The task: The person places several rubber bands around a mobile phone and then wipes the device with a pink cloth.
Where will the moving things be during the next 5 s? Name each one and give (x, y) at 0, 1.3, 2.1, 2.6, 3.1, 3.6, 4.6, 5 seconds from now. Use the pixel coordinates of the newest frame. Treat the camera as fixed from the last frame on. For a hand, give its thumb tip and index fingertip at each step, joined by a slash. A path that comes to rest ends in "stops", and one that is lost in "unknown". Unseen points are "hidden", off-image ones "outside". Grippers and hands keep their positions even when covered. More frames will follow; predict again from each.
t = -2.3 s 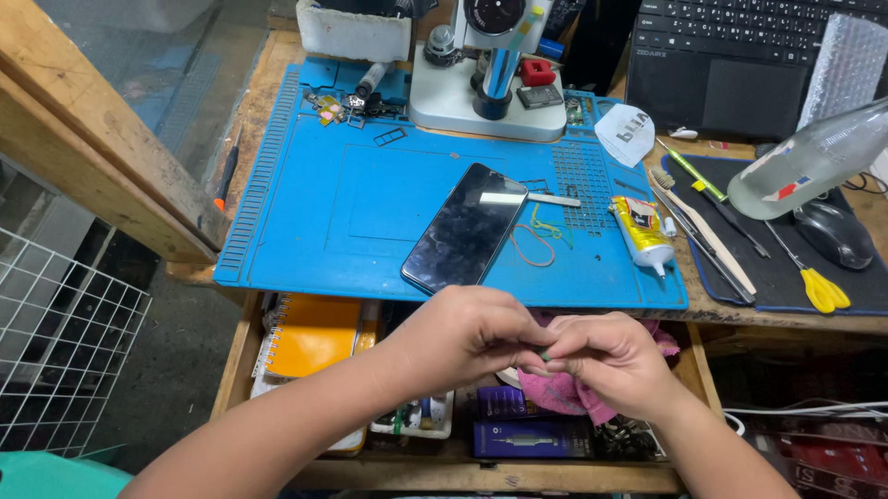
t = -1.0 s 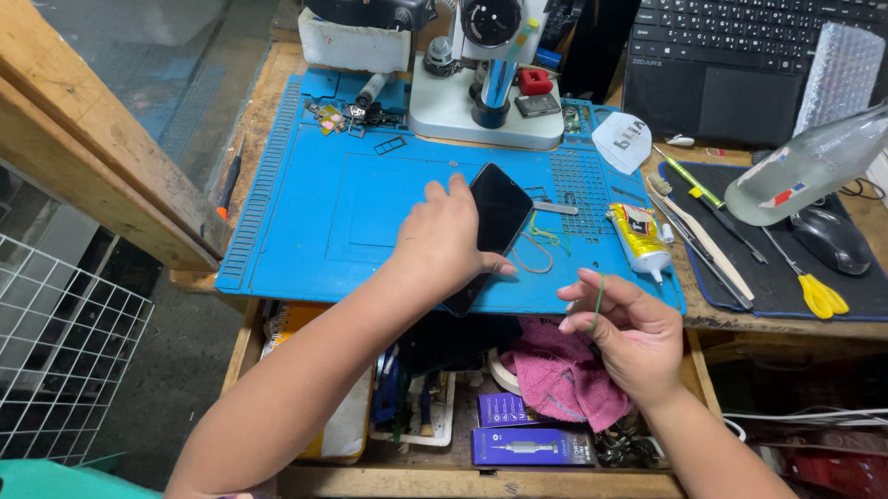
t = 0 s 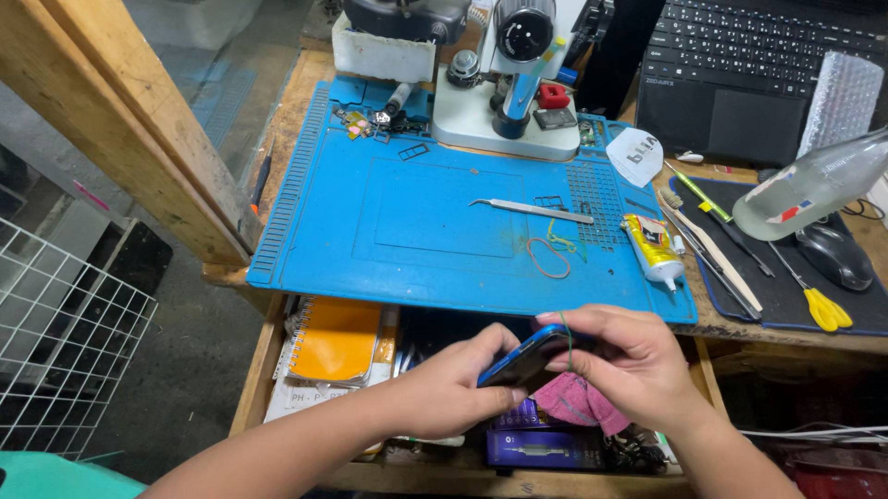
blue smartphone: (527, 366) (498, 399) (490, 390) (492, 388) (507, 375) (514, 391) (523, 397) (502, 392)
green rubber band: (566, 342) (601, 302) hidden hidden hidden (470, 342) (505, 359) (524, 357)
left hand: (518, 398)/(519, 363) (508, 404)/(541, 364) (501, 393)/(522, 364) (503, 393)/(520, 364) (506, 394)/(518, 369) (504, 406)/(520, 403) (519, 419)/(536, 397) (520, 417)/(546, 381)
right hand: (565, 359)/(546, 322) (577, 302)/(557, 249) (552, 204)/(564, 196) (547, 205)/(573, 202) (548, 264)/(532, 259) (499, 366)/(486, 364) (527, 391)/(512, 372) (562, 411)/(526, 374)

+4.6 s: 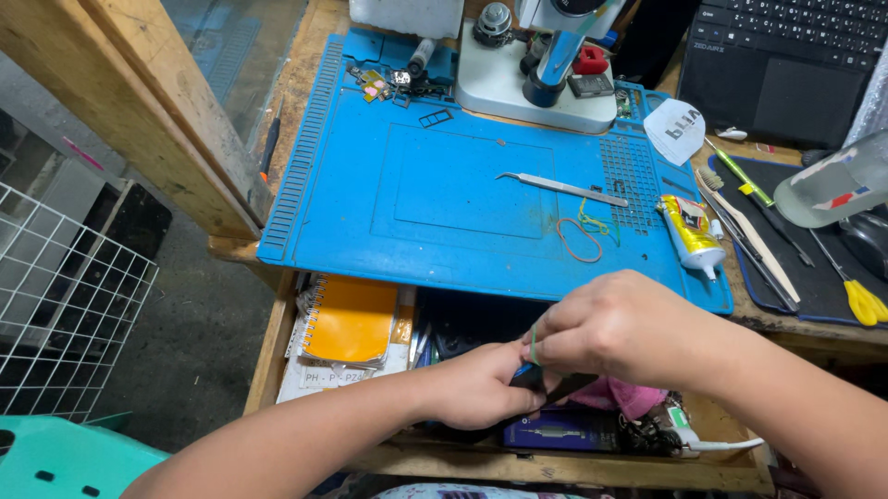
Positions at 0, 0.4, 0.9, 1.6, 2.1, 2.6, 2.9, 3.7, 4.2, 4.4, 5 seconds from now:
blue smartphone: (548, 384) (531, 379) (526, 378) (545, 392) (554, 379) (520, 362) (525, 366) (535, 385) (523, 370) (519, 365) (535, 356)
green rubber band: (534, 345) (558, 346) (549, 374) (553, 412) (622, 385) (640, 360) (649, 345) (598, 360) (548, 359) (528, 359) (599, 335)
left hand: (541, 404)/(558, 382) (546, 405)/(574, 368) (556, 393)/(575, 378) (572, 411)/(584, 391) (561, 395)/(591, 371) (527, 327)/(556, 327) (533, 326)/(564, 327) (544, 361)/(572, 357) (546, 401)/(550, 362) (531, 327)/(554, 335) (547, 356)/(573, 338)
right hand: (558, 380)/(543, 360) (598, 403)/(561, 364) (577, 464)/(530, 351) (580, 475)/(552, 375) (643, 420)/(646, 346) (820, 442)/(808, 446) (837, 392)/(850, 342) (602, 458)/(609, 268) (516, 475)/(487, 436) (602, 481)/(586, 468) (660, 340)/(630, 263)

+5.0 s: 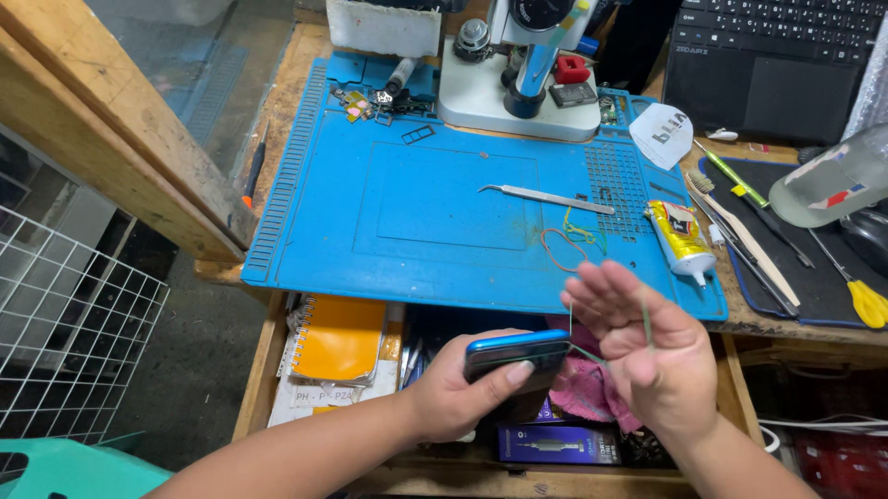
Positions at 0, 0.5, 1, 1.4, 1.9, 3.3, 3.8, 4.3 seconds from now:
blue smartphone: (519, 371) (521, 395) (554, 410) (543, 411) (529, 413) (467, 338) (551, 360) (522, 397)
green rubber band: (583, 349) (519, 392) (559, 409) (565, 411) (571, 413) (430, 294) (478, 390) hidden
left hand: (529, 372)/(558, 353) (543, 412)/(550, 399) (544, 432)/(558, 429) (551, 428)/(554, 432) (556, 414)/(562, 413) (435, 304)/(485, 282) (359, 358)/(557, 331) (510, 422)/(545, 354)
right hand: (641, 354)/(613, 275) (537, 411)/(531, 384) (552, 400)/(552, 380) (501, 413)/(527, 402) (508, 372)/(510, 377) (549, 407)/(531, 303) (630, 346)/(625, 313) (549, 402)/(537, 382)

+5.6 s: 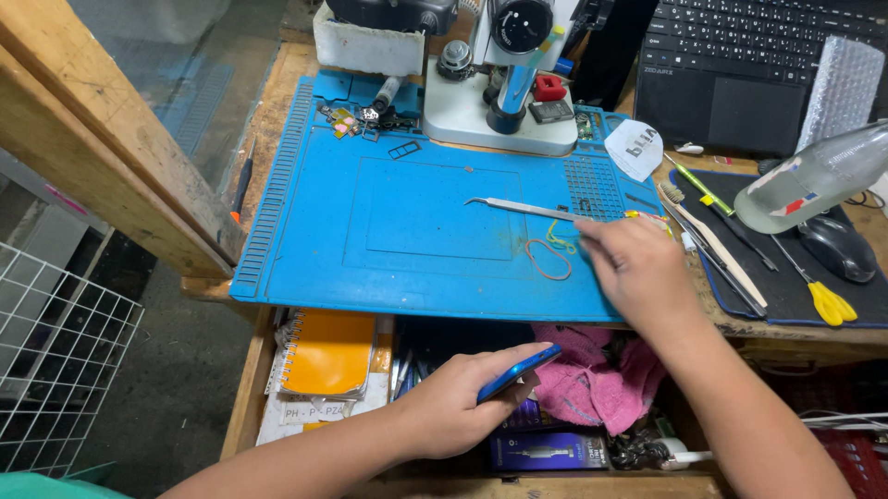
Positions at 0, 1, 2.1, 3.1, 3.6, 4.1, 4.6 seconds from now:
blue smartphone: (516, 377) (514, 402) (492, 366) (540, 423) (520, 433) (497, 365) (528, 401)
green rubber band: (580, 249) (513, 377) hidden (594, 449) (576, 392) (561, 345) (572, 390)
left hand: (530, 392)/(555, 344) (518, 415)/(543, 387) (510, 353)/(523, 334) (530, 447)/(568, 409) (520, 475)/(557, 425) (511, 379)/(521, 351) (514, 425)/(540, 380)
right hand: (581, 243)/(578, 224) (549, 440)/(518, 371) unknown

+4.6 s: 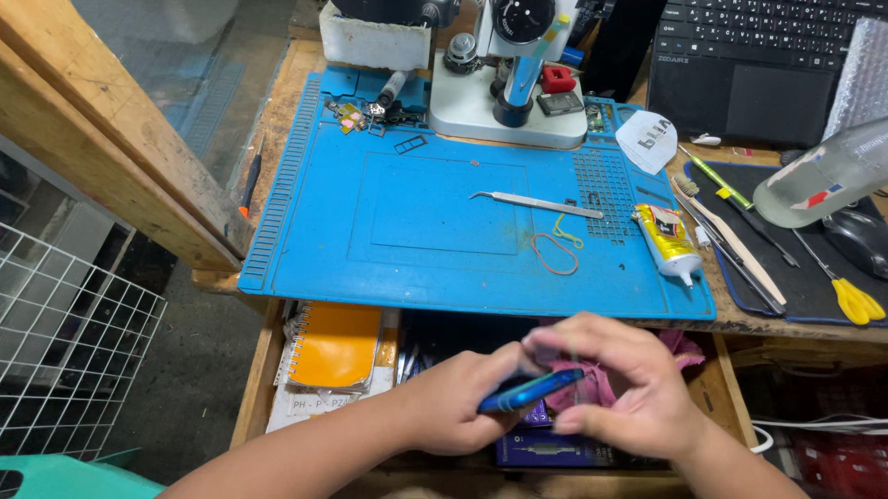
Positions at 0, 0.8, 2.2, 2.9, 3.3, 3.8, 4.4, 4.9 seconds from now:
blue smartphone: (530, 392) (506, 418) (489, 385) (495, 392) (468, 360) (537, 403) (530, 386) (517, 383)
green rubber band: hidden hidden (461, 456) (473, 469) (536, 370) (555, 353) (573, 336) (568, 332)
green rubber band: (574, 381) hidden (510, 325) (514, 325) (438, 342) (480, 438) (472, 453) (469, 448)
orange rubber band: (554, 254) (554, 254) (554, 254) (554, 254) (554, 254) (554, 254) (554, 249) (551, 296)
left hand: (516, 416)/(542, 371) (507, 435)/(512, 406) (507, 356)/(548, 347) (509, 352)/(547, 346) (451, 371)/(488, 312) (478, 353)/(563, 385) (515, 360)/(543, 413) (499, 344)/(542, 389)
right hand: (563, 421)/(541, 331) (537, 432)/(534, 417) (558, 343)/(543, 300) (564, 339)/(555, 297) (521, 412)/(514, 350) (590, 370)/(584, 348) (557, 276)/(567, 263) (617, 298)/(604, 278)

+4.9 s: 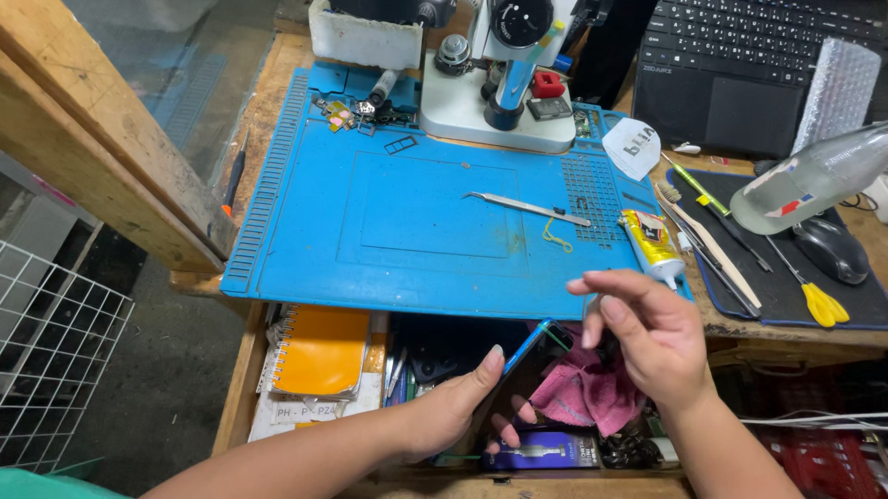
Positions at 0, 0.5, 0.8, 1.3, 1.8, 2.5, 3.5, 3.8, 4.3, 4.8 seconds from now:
blue smartphone: (508, 391) (513, 393) (517, 392) (530, 398) (478, 333) (453, 327) (534, 392) (552, 400) (524, 411) (509, 364)
green rubber band: (558, 340) (561, 344) (563, 346) (567, 351) (486, 251) (440, 248) (560, 359) (586, 376) (566, 335) (550, 302)
green rubber band: (461, 457) hidden hidden hidden (470, 423) (477, 414) (488, 446) (481, 446) (471, 446) (463, 445)
orange rubber band: (544, 304) (541, 368) (521, 372) (536, 411) (520, 365) (519, 318) (605, 406) (609, 401) (555, 394) (494, 373)
left hand: (490, 353)/(532, 397) (500, 366)/(531, 412) (502, 375)/(530, 416) (507, 378)/(545, 424) (416, 293)/(535, 347) (382, 311)/(518, 332) (488, 387)/(542, 389) (513, 393)/(554, 399) (514, 385)/(553, 382) (476, 327)/(522, 361)
right hand: (607, 307)/(594, 287) (541, 428)/(532, 335) (536, 428)/(506, 362) (555, 428)/(560, 330) (667, 474)/(709, 457) (676, 362)/(672, 265) (654, 454)/(559, 300) (634, 498)/(541, 344) (552, 463)/(523, 376) (520, 473)/(499, 445)

